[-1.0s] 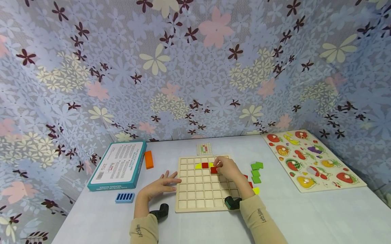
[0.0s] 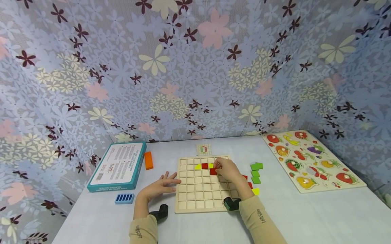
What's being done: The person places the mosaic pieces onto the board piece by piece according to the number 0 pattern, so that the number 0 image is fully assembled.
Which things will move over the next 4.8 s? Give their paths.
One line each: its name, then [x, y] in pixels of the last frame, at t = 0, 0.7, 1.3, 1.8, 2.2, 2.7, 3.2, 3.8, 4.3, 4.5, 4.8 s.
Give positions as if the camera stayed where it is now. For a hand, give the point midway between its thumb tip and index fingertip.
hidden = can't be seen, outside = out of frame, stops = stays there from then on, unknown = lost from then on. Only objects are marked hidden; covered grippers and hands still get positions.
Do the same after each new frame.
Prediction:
red square tile: [246, 178] [246, 178] [246, 178] [246, 178] [246, 178] [246, 178] [243, 177] [241, 170] [232, 165] [228, 166] [225, 164]
right hand: [220, 169] [219, 169] [220, 170] [221, 167] [235, 167] [243, 174] [243, 176] [243, 168] [234, 161] [232, 161] [229, 162]

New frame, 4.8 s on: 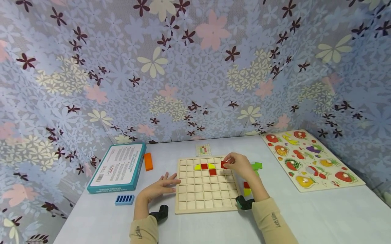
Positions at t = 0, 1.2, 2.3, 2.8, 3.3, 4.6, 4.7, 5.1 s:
red square tile: [224, 165] [214, 179] stops
right hand: [229, 163] [221, 175] [220, 177] [223, 173] [235, 172] [249, 185] [250, 184] [249, 181]

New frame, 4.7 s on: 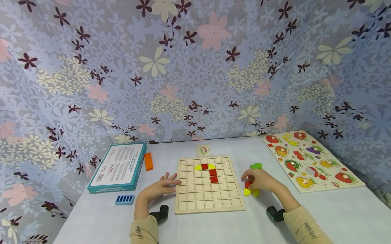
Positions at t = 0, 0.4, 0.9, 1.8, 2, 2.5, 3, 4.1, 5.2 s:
red square tile: [248, 184] [248, 182] [241, 177] [226, 177] [223, 178] [217, 180] [215, 185] stops
right hand: [249, 184] [248, 180] [244, 175] [230, 174] [226, 175] [221, 177] [220, 181] stops

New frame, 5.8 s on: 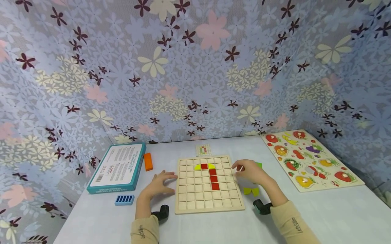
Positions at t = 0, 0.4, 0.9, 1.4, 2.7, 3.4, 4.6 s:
yellow quarter-circle tile: [247, 191] [247, 191] [247, 191] [247, 191] [246, 190] [242, 178] [222, 187]
right hand: [238, 171] [255, 165] [261, 170] [260, 173] [246, 189] [241, 177] [226, 185]

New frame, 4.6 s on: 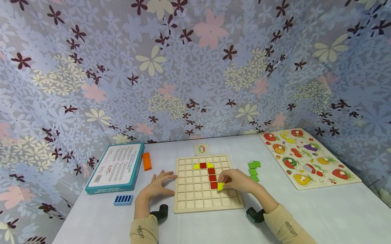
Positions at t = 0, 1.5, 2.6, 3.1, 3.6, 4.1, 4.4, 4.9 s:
yellow quarter-circle tile: [221, 186] [214, 193] stops
green square tile: [254, 178] [254, 178] [254, 178] [254, 178] [254, 179] [256, 179] [256, 177] [248, 168]
right hand: [225, 184] [220, 190] [248, 174] [254, 177] [257, 179] [257, 180] [257, 179] [249, 167]

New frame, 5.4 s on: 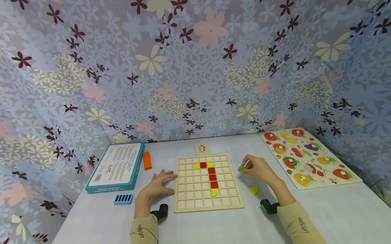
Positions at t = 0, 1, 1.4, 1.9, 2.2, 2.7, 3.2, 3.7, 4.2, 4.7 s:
green square tile: [242, 168] [228, 175] [220, 175] [211, 178] [208, 186] [207, 193] stops
right hand: [246, 168] [230, 172] [222, 172] [215, 176] [212, 183] [212, 189] [212, 191] [214, 190] [230, 183] [247, 185]

